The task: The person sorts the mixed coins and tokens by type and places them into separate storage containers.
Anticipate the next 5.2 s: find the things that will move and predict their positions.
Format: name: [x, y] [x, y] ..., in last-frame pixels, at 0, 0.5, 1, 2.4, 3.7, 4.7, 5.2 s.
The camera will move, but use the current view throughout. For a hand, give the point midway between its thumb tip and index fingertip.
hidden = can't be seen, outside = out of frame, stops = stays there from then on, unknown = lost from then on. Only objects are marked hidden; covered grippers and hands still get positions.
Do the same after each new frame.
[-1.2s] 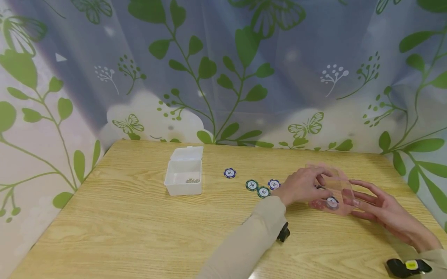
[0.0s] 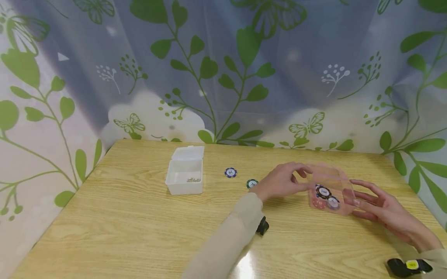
blue poker chip: [274, 184] [274, 184] [274, 184] [276, 183] [276, 186] [286, 179] [296, 181]
left hand: [309, 178] [296, 174] [282, 173] [273, 182] [275, 184] [285, 180] [294, 181]

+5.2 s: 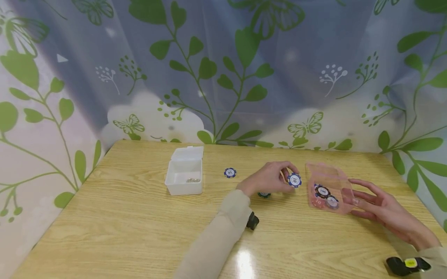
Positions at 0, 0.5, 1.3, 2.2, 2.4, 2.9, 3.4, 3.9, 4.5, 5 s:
blue poker chip: [295, 181] [307, 182] [322, 185] [318, 204] stops
left hand: [293, 180] [305, 182] [319, 185] [322, 192] [321, 192] [314, 187] [304, 184] [293, 186] [274, 186] [264, 185]

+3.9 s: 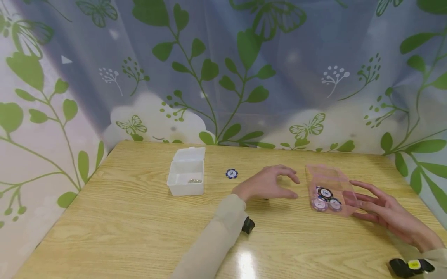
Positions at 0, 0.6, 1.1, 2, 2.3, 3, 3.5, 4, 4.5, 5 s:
green 20 poker chip: [265, 192] [265, 192] [265, 192] [266, 192] [267, 191] [266, 193] [266, 193] [267, 192] [270, 190] [277, 189]
left hand: [294, 187] [276, 187] [266, 186] [266, 190] [267, 190] [265, 191] [265, 192] [265, 192] [269, 191] [276, 190]

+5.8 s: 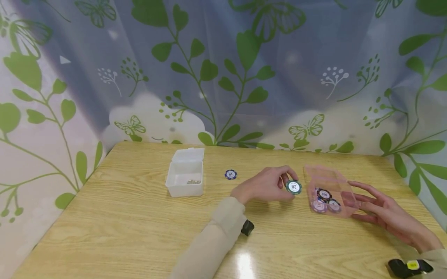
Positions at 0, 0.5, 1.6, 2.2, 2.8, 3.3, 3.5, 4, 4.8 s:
green 20 poker chip: [294, 187] [306, 187] [333, 185] [338, 189] [335, 196] stops
left hand: [292, 187] [304, 187] [330, 185] [338, 188] [332, 184] [321, 182] [317, 182] [307, 183] [292, 181]

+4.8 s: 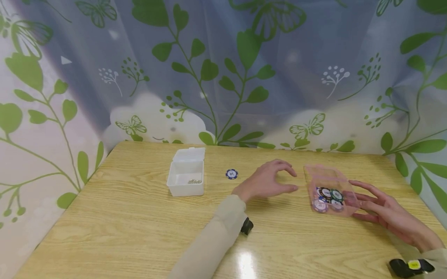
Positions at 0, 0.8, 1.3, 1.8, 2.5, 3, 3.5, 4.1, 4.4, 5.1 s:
green 20 poker chip: [254, 186] [254, 186] [254, 186] [254, 186] [254, 186] [255, 185] [257, 186] [257, 187] [256, 187] [262, 182]
left hand: [292, 180] [281, 179] [268, 179] [258, 181] [254, 183] [254, 183] [256, 184] [255, 185] [256, 186] [261, 182]

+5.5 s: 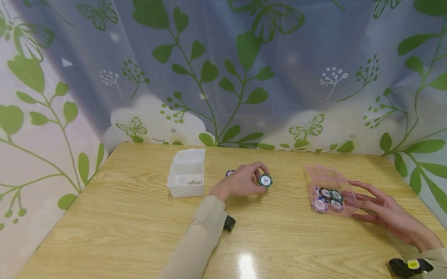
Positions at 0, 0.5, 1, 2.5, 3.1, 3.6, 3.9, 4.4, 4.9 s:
green 20 poker chip: [265, 181] [275, 181] [287, 183] [320, 184] [325, 186] [319, 192] stops
left hand: [265, 181] [273, 182] [284, 184] [317, 185] [323, 187] [320, 185] [320, 186] [315, 184] [305, 179]

